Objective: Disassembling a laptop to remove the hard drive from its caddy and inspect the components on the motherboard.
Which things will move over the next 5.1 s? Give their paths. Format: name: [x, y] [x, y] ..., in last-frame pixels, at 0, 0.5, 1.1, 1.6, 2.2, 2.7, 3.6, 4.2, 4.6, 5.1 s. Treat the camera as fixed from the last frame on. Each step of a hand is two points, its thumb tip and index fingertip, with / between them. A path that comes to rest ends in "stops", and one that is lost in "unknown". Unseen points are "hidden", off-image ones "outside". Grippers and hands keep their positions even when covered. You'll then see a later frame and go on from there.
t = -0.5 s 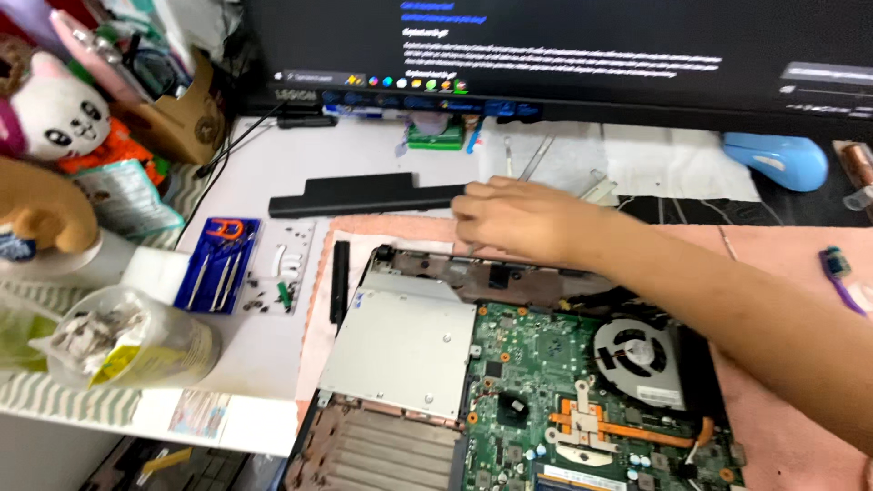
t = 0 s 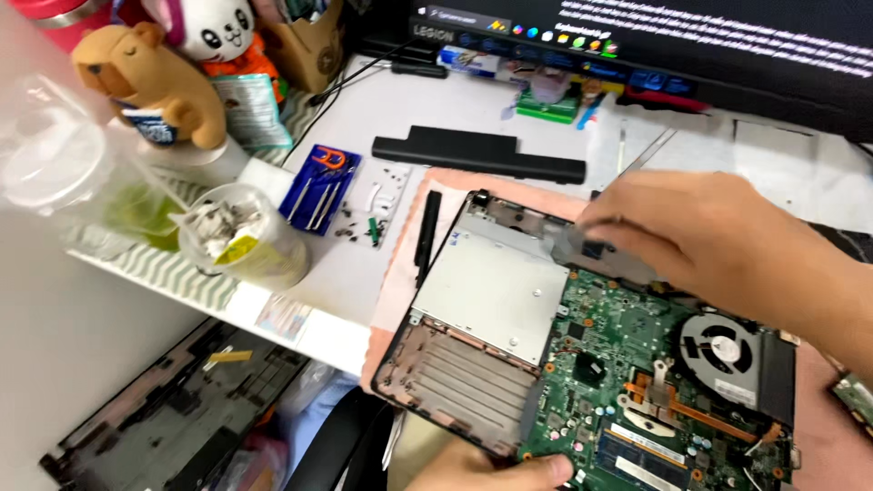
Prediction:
metal drive caddy bracket: [566, 245] [484, 355] [430, 370] [422, 372] stops
left hand: [566, 453]/[556, 414] outside [414, 426]/[407, 392] [411, 418]/[398, 389] [403, 417]/[398, 389] [396, 405]/[398, 384] [396, 394]/[407, 382] [395, 400]/[405, 382] [393, 403]/[403, 383] [374, 405]/[394, 372]
right hand: [608, 234]/[587, 228] [511, 332]/[488, 349] [451, 365]/[440, 338] [453, 347]/[431, 321] [457, 340]/[442, 340] [452, 329]/[442, 335] [464, 343]/[450, 334] [461, 340]/[448, 343] [458, 338]/[444, 336] [456, 338]/[438, 326]

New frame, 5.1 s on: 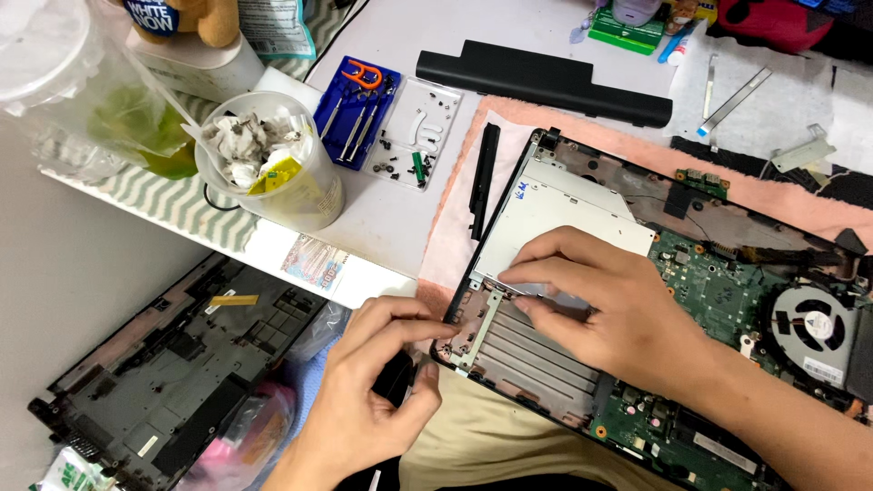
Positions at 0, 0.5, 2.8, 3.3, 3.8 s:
hard drive with green circuit board: hidden hidden outside outside [809, 349]
metal drive caddy bracket: [480, 329] [480, 329] hidden [747, 325] [710, 318]
right hand: [523, 298]/[503, 283] [531, 281]/[507, 278] outside outside [862, 325]/[834, 284]

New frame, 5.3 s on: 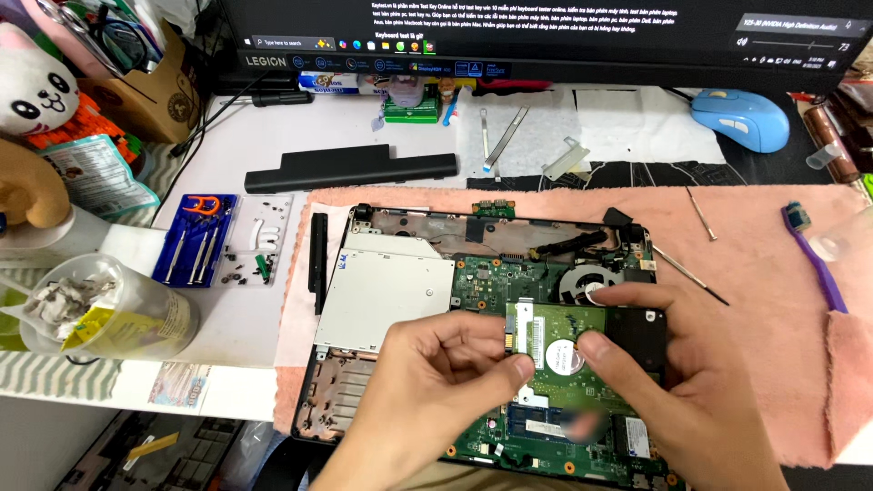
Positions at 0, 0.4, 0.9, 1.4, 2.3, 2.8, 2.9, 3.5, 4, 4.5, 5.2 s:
hard drive with green circuit board: [584, 355] [583, 343] [548, 274] [560, 273] [553, 388] [487, 303] [475, 297] [529, 328] [550, 370] [542, 381] [536, 380]
metal drive caddy bracket: [525, 352] [527, 344] [513, 312] [534, 310] [558, 355] [585, 315] [579, 309] [602, 277] [557, 328] [552, 336] [544, 327]
left hand: [527, 364]/[519, 340] [530, 358]/[515, 327] [513, 319]/[487, 314] [533, 334]/[505, 327] [502, 292]/[540, 301] [446, 277]/[473, 259] [419, 267]/[467, 257] [550, 379]/[524, 281] [581, 385]/[565, 317] [535, 328]/[548, 335] [526, 317]/[540, 325]
right hand: [588, 342]/[590, 303] [565, 387]/[599, 283] [560, 368]/[587, 335] [577, 348]/[586, 333] [609, 359]/[599, 312] [658, 326]/[643, 307] [647, 325]/[618, 274] [624, 334]/[622, 307] [613, 341]/[586, 315] [605, 345]/[586, 318] [601, 347]/[584, 321]

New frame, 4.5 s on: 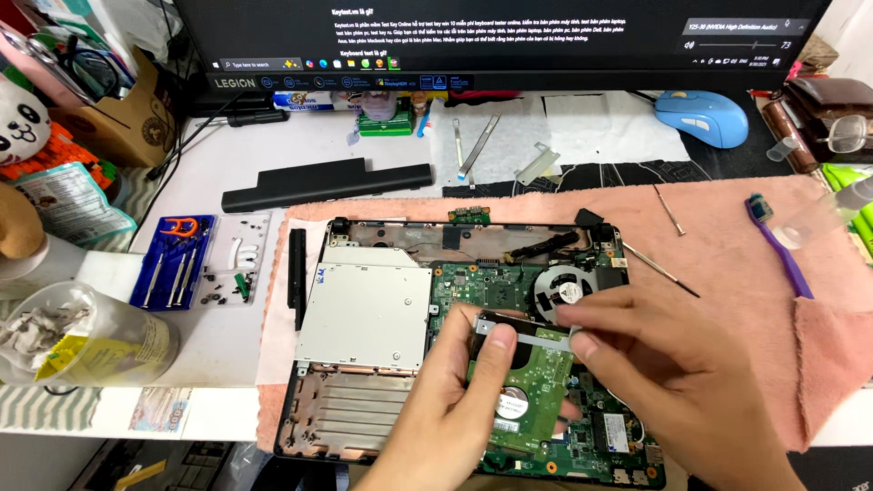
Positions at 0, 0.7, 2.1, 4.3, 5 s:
hard drive with green circuit board: [518, 382] [513, 381] [527, 401] [406, 325] [331, 318]
metal drive caddy bracket: [527, 337] [519, 328] [554, 355] [393, 277] [306, 282]
left hand: [509, 330]/[523, 336] [500, 319]/[515, 327] [537, 400]/[539, 363] [370, 278]/[383, 304] [285, 298]/[309, 284]
right hand: [578, 342]/[559, 318] [574, 345]/[558, 320] [586, 363]/[573, 329] [436, 160]/[423, 145] [269, 228]/[278, 233]

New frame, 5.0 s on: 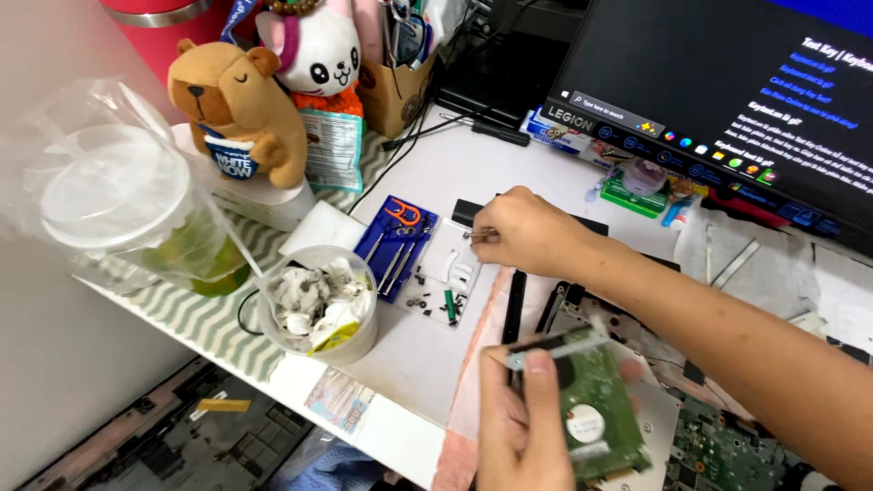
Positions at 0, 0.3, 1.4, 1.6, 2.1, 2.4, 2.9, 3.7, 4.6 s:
hard drive with green circuit board: [580, 406] [615, 433] [605, 425] [626, 445] [644, 465] [648, 470] [662, 489] outside outside
metal drive caddy bracket: [559, 349] [608, 377] [589, 367] [613, 382] [627, 399] [631, 402] [650, 420] [695, 472] [680, 463]
left hand: [533, 356]/[555, 350] [573, 374]/[589, 367] [581, 368]/[595, 336] [600, 383]/[613, 341] [617, 397]/[632, 359] [620, 399]/[638, 363] [633, 416]/[650, 377] [688, 458]/[700, 427] [669, 459]/[680, 426]
right hand: [484, 247]/[485, 254] [509, 208]/[513, 210] [692, 376]/[657, 351] [712, 394]/[668, 385] [720, 420]/[673, 387] [736, 426]/[682, 391] [753, 444]/[712, 414] outside/[838, 480] outside/[821, 490]

